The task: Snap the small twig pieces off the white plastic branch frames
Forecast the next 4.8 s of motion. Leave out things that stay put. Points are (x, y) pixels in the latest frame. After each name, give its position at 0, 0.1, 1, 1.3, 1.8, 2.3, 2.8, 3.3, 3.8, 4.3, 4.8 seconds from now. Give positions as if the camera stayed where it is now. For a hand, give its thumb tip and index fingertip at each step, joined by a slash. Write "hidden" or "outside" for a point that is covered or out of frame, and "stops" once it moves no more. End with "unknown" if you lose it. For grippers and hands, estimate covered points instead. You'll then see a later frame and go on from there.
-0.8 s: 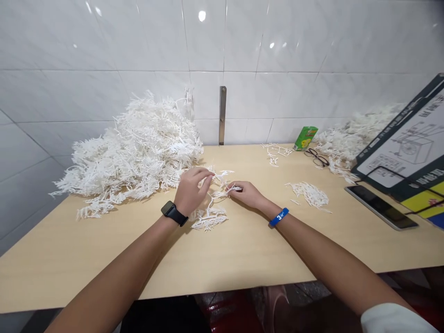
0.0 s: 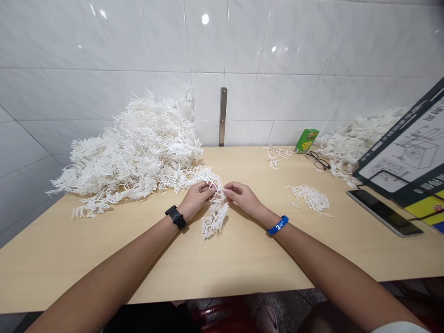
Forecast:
white plastic branch frame: (216, 212) (218, 213) (212, 217) (214, 216) (216, 215) (214, 210) (222, 217) (220, 218) (221, 216) (220, 218) (207, 215)
left hand: (220, 189)/(215, 191) (220, 190)/(216, 191) (221, 193)/(214, 203) (225, 197)/(221, 200) (222, 194)/(217, 201) (219, 193)/(217, 198) (225, 197)/(219, 204) (223, 199)/(221, 204) (225, 194)/(219, 201) (223, 196)/(220, 202) (218, 189)/(209, 198)
right hand: (223, 191)/(224, 193) (223, 193)/(223, 192) (221, 197)/(224, 201) (223, 195)/(224, 202) (224, 196)/(228, 203) (229, 194)/(234, 199) (224, 193)/(228, 201) (225, 198)/(232, 205) (228, 189)/(230, 195) (225, 197)/(234, 204) (230, 196)/(223, 199)

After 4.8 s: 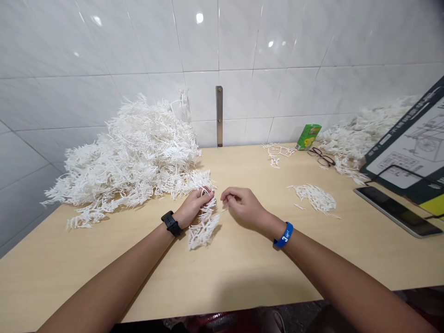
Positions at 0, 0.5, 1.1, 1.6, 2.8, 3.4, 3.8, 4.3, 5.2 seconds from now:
white plastic branch frame: (205, 221) (210, 224) (211, 227) (211, 223) (211, 226) (208, 225) (208, 227) (205, 230) (200, 232)
left hand: (216, 193)/(207, 202) (221, 198)/(212, 207) (220, 201)/(215, 206) (219, 195)/(213, 204) (219, 198)/(214, 206) (221, 198)/(217, 212) (227, 211)/(217, 221) (225, 202)/(220, 216) (220, 199)/(210, 213)
right hand: (229, 200)/(222, 204) (229, 193)/(227, 198) (219, 205)/(226, 212) (230, 196)/(226, 199) (220, 208)/(225, 216) (235, 192)/(231, 196) (227, 190)/(229, 196) (221, 196)/(223, 201) (228, 193)/(228, 198)

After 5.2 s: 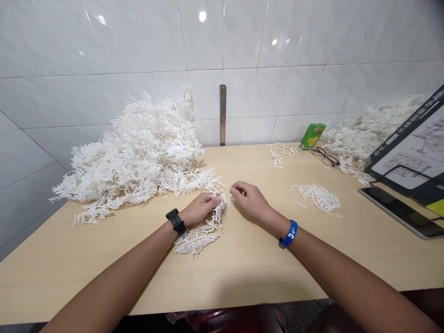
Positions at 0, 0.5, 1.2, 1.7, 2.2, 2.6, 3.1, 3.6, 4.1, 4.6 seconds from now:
right hand: (232, 191)/(232, 197) (229, 198)/(232, 205) (223, 198)/(232, 207) (223, 198)/(231, 209) (236, 194)/(234, 198) (222, 204)/(231, 213) (228, 205)/(234, 212) (236, 199)/(233, 204) (227, 204)/(231, 212) (226, 203)/(229, 211)

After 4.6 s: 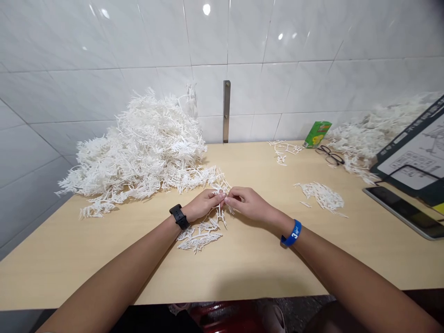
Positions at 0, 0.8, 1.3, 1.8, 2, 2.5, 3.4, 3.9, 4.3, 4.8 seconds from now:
white plastic branch frame: (208, 224) (207, 223) (204, 223) (207, 218) (207, 218) (215, 217) (221, 208) (218, 200) (218, 212) (220, 214)
left hand: (227, 194)/(219, 208) (223, 193)/(218, 207) (222, 192)/(214, 207) (215, 179)/(214, 193) (213, 179)/(212, 191) (219, 182)/(223, 186) (232, 204)/(227, 208) (229, 198)/(221, 200) (218, 182)/(217, 188) (228, 195)/(225, 199)
right hand: (228, 199)/(231, 207) (235, 193)/(245, 200) (233, 196)/(241, 205) (237, 192)/(226, 187) (239, 198)/(225, 189) (224, 200)/(228, 208) (232, 191)/(235, 202) (228, 193)/(235, 201) (226, 197)/(228, 200) (226, 195)/(227, 196)

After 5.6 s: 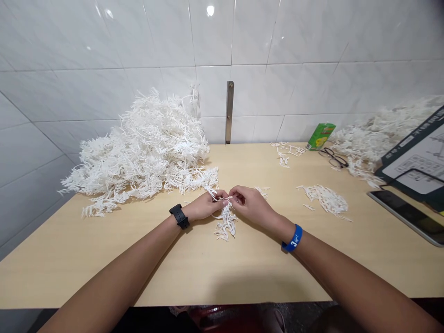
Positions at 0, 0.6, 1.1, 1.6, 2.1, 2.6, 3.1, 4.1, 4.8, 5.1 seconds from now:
right hand: (233, 201)/(232, 202) (232, 210)/(238, 210) (246, 191)/(243, 194) (228, 203)/(238, 211) (226, 203)/(237, 213) (226, 207)/(239, 213) (229, 201)/(234, 210) (240, 192)/(240, 197) (226, 202)/(236, 213) (226, 204)/(233, 215)

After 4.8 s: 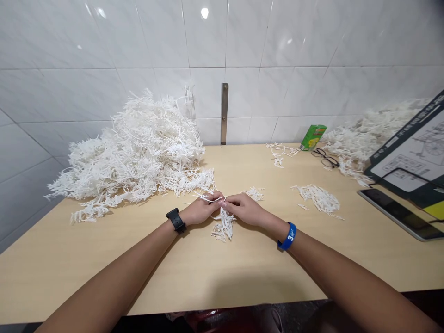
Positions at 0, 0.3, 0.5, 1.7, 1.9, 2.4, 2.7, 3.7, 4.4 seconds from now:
white plastic branch frame: (223, 219) (221, 220) (219, 221) (222, 205) (222, 206) (222, 203) (223, 207) (228, 214) (225, 205)
left hand: (226, 202)/(221, 208) (226, 203)/(221, 211) (226, 203)/(221, 211) (220, 191)/(216, 198) (219, 194)/(216, 196) (217, 191)/(212, 190) (218, 193)/(222, 196) (229, 203)/(225, 206) (221, 193)/(221, 192)
right hand: (221, 204)/(231, 214) (222, 205)/(228, 216) (223, 206)/(228, 216) (244, 186)/(243, 193) (242, 186)/(239, 193) (232, 193)/(231, 196) (228, 195)/(232, 203) (227, 205)/(234, 213) (253, 187)/(248, 186)

